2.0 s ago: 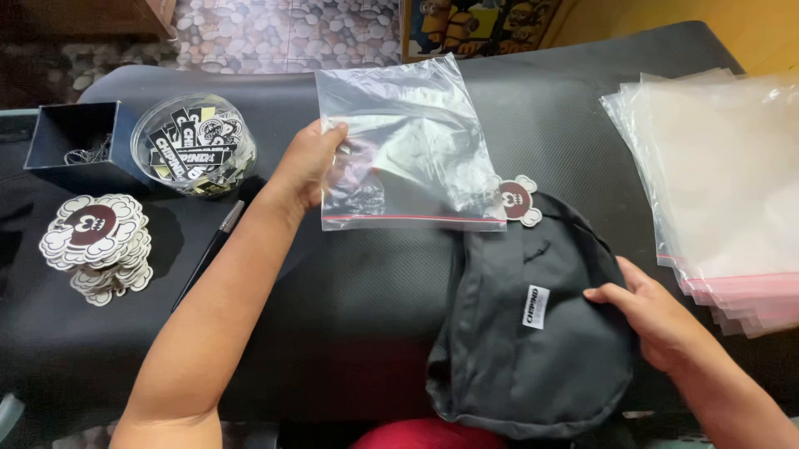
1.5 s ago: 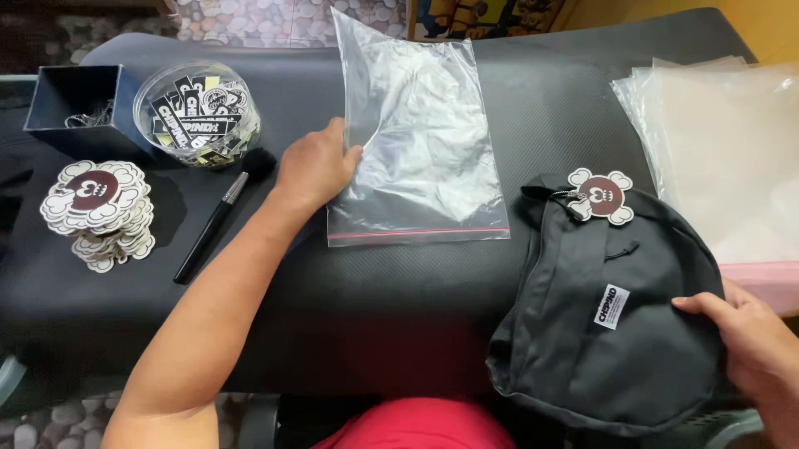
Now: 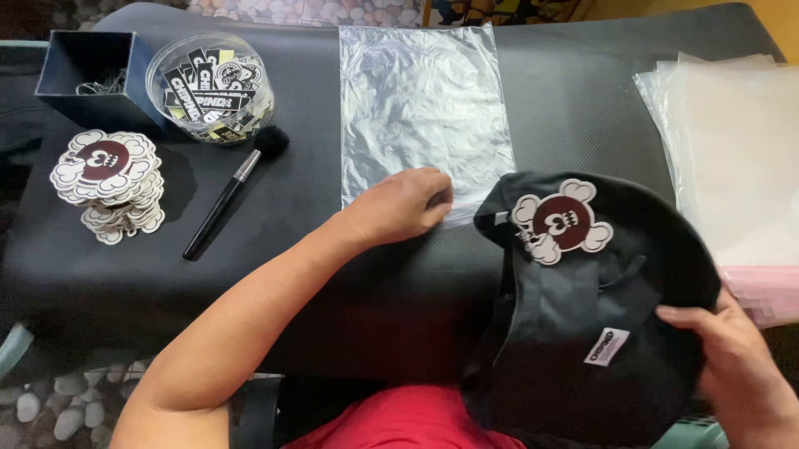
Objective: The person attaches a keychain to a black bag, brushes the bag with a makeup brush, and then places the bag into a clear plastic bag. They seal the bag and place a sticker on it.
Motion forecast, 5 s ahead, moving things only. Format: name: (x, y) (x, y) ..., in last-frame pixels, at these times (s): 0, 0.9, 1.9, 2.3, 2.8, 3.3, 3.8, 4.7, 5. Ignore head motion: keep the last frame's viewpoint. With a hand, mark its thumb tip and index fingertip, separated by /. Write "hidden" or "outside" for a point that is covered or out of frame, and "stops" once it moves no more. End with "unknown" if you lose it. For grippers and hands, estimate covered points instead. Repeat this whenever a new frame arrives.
black fabric bag with skull tag: (597, 324) (523, 337) (490, 320) (492, 306) (495, 301) (501, 303) (497, 300) (488, 295) (482, 286)
left hand: (446, 208)/(443, 208) (446, 183)/(443, 188) (470, 202)/(462, 210) (470, 211)/(461, 219) (415, 292)/(405, 266) (447, 325)/(438, 308) (434, 341)/(441, 312) (438, 327)/(455, 315) (429, 315)/(447, 305)
right hand: (661, 313)/(664, 272) (587, 326)/(587, 304) (540, 274)/(535, 256) (539, 252)/(532, 250) (553, 266)/(549, 253) (551, 260)/(545, 251) (549, 255)/(552, 248) (532, 235)/(565, 190) (526, 199)/(516, 188)

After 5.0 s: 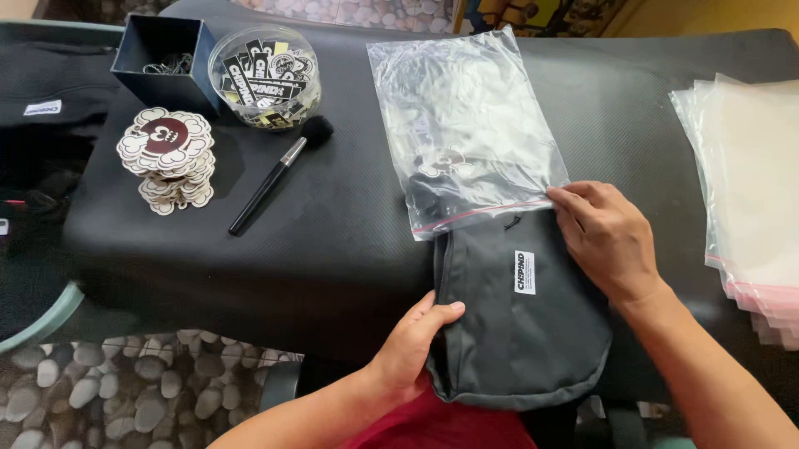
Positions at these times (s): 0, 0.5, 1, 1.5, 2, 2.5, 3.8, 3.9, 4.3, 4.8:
black fabric bag with skull tag: (514, 281) (490, 239) (479, 217) (482, 210) (482, 211) (487, 197) (461, 165) (462, 164) (461, 153) (453, 122)
clear plastic zip bag: (464, 128) (463, 122) (460, 118) (460, 118) (465, 120) (462, 118) (445, 111) (447, 109) (450, 104) (454, 103)
left hand: (461, 305)/(477, 298) (440, 255)/(447, 252) (434, 243)/(445, 233) (432, 226)/(422, 224) (408, 219)/(401, 191) (405, 214)/(399, 185) (450, 222)/(453, 206) (448, 211)/(452, 207) (442, 201)/(449, 203) (435, 188)/(449, 194)
right hand: (560, 201)/(551, 189) (566, 208)/(559, 191) (560, 222)/(584, 191) (541, 259)/(535, 250) (520, 289)/(514, 259) (518, 265)/(531, 249) (473, 238)/(474, 220) (477, 236)/(476, 221) (474, 221)/(474, 212) (473, 182)/(481, 175)

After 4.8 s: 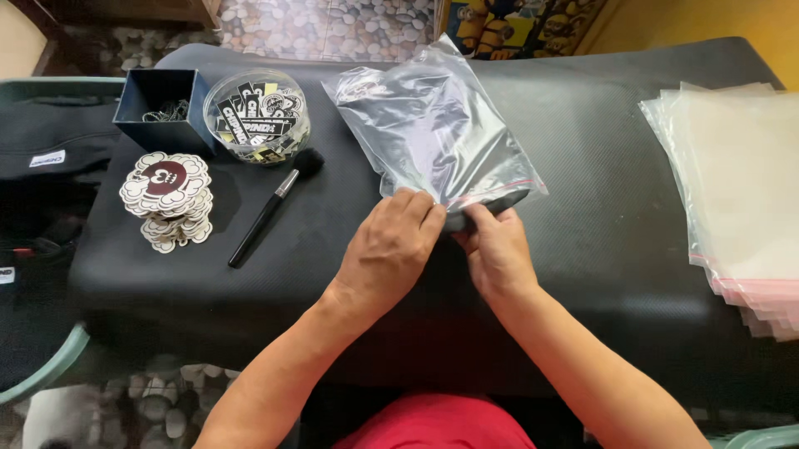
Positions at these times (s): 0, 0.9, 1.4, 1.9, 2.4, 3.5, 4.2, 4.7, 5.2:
black fabric bag with skull tag: (439, 147) (451, 169) (450, 169) (447, 170) (451, 171) (446, 161) stops
clear plastic zip bag: (434, 135) (451, 169) (453, 173) (447, 173) (447, 174) (443, 160) (437, 156) (437, 156) (437, 168)
black rectangular logo sticker: hidden hidden hidden hidden hidden hidden (247, 112) (233, 82) (416, 179)
left hand: (424, 213)/(437, 218) (407, 270)/(413, 245) (403, 263)/(412, 251) (398, 263)/(407, 257) (393, 261)/(404, 254) (405, 276)/(395, 268) (404, 274)/(394, 267) (391, 262)/(391, 268) (409, 267)/(406, 253)
right hand: (462, 203)/(469, 196) (454, 267)/(470, 260) (424, 274)/(428, 239) (429, 256)/(425, 236) (455, 273)/(472, 234) (269, 137)/(275, 120) (267, 111)/(275, 110) (262, 93)/(264, 94) (443, 190)/(439, 185)

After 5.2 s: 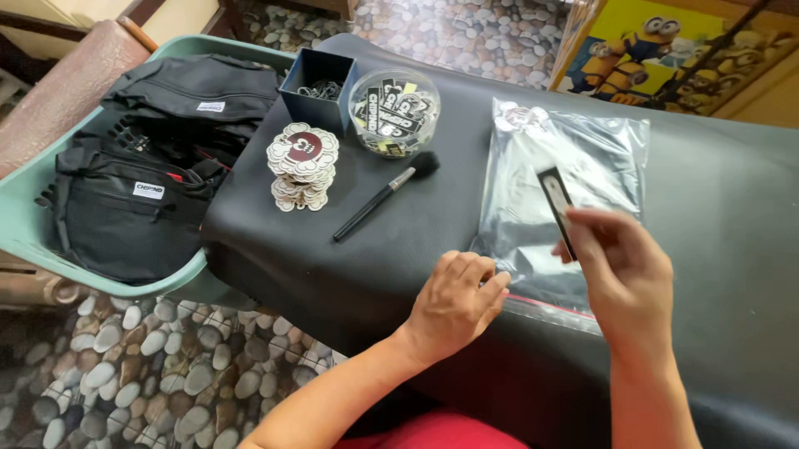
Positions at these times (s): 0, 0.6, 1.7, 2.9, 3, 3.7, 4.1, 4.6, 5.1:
black fabric bag with skull tag: (568, 193) (568, 193) (568, 193) (569, 214) stops
clear plastic zip bag: (568, 202) (586, 216) (571, 214) stops
black rectangular logo sticker: (558, 210) (569, 326) hidden (567, 203) stops
left hand: (504, 290)/(507, 276) (566, 256)/(556, 255) (496, 282)/(505, 270) (491, 230)/(475, 222) (494, 231)/(471, 220) (472, 275)/(462, 292) stops
right hand: (574, 227)/(570, 221) (584, 346)/(567, 331) (567, 337)/(579, 320) (636, 309)/(651, 291) (637, 309)/(654, 289) (644, 319)/(641, 357) (644, 322)/(643, 352) (648, 325)/(642, 346) (647, 330)/(642, 345)

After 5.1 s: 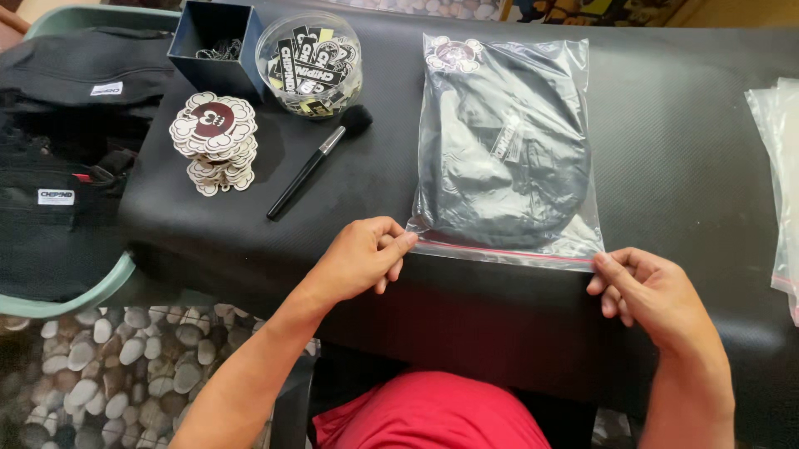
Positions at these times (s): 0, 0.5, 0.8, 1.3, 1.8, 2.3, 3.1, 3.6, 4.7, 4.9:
right hand: (598, 257)/(595, 272) (597, 258)/(593, 272) (597, 257)/(596, 277) (595, 261)/(591, 274) (596, 256)/(589, 277) (583, 260)/(586, 276) (586, 259)/(588, 274) (578, 258)/(582, 278) (584, 264)/(590, 278) (584, 266)/(585, 275)

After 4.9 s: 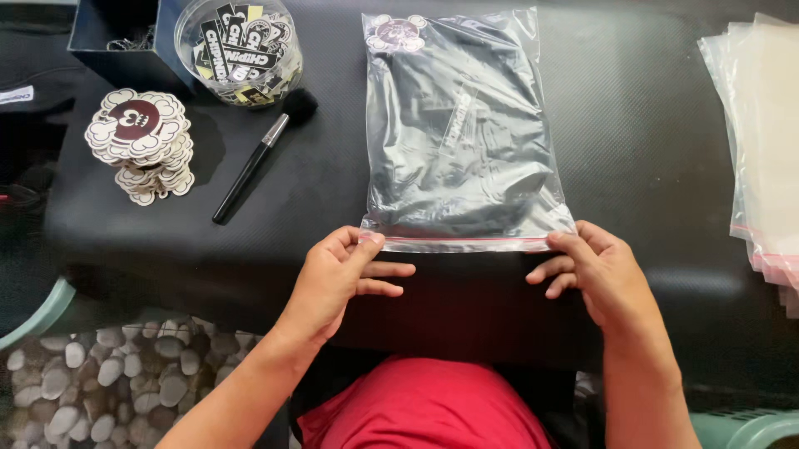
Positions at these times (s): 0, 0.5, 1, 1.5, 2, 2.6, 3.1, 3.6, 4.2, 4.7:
black fabric bag with skull tag: (459, 130) (457, 139) (467, 99) stops
clear plastic zip bag: (459, 131) (458, 142) (467, 101) stops
left hand: (379, 236)/(379, 245) (374, 244)/(373, 251) (387, 191)/(377, 194) (366, 230)/(351, 208) (390, 202)/(395, 201) (393, 199)/(396, 200) (386, 200)/(393, 201) (389, 199)/(391, 200) (401, 200)/(404, 202) (404, 199)/(402, 206)
right hand: (549, 237)/(551, 245) (545, 247)/(538, 259) (546, 204)/(546, 213) (570, 232)/(587, 213) (533, 205)/(536, 199) (536, 210)/(538, 210) (537, 208)/(544, 212) (534, 216)/(544, 216) (531, 212)/(535, 209) (531, 210)/(534, 214)

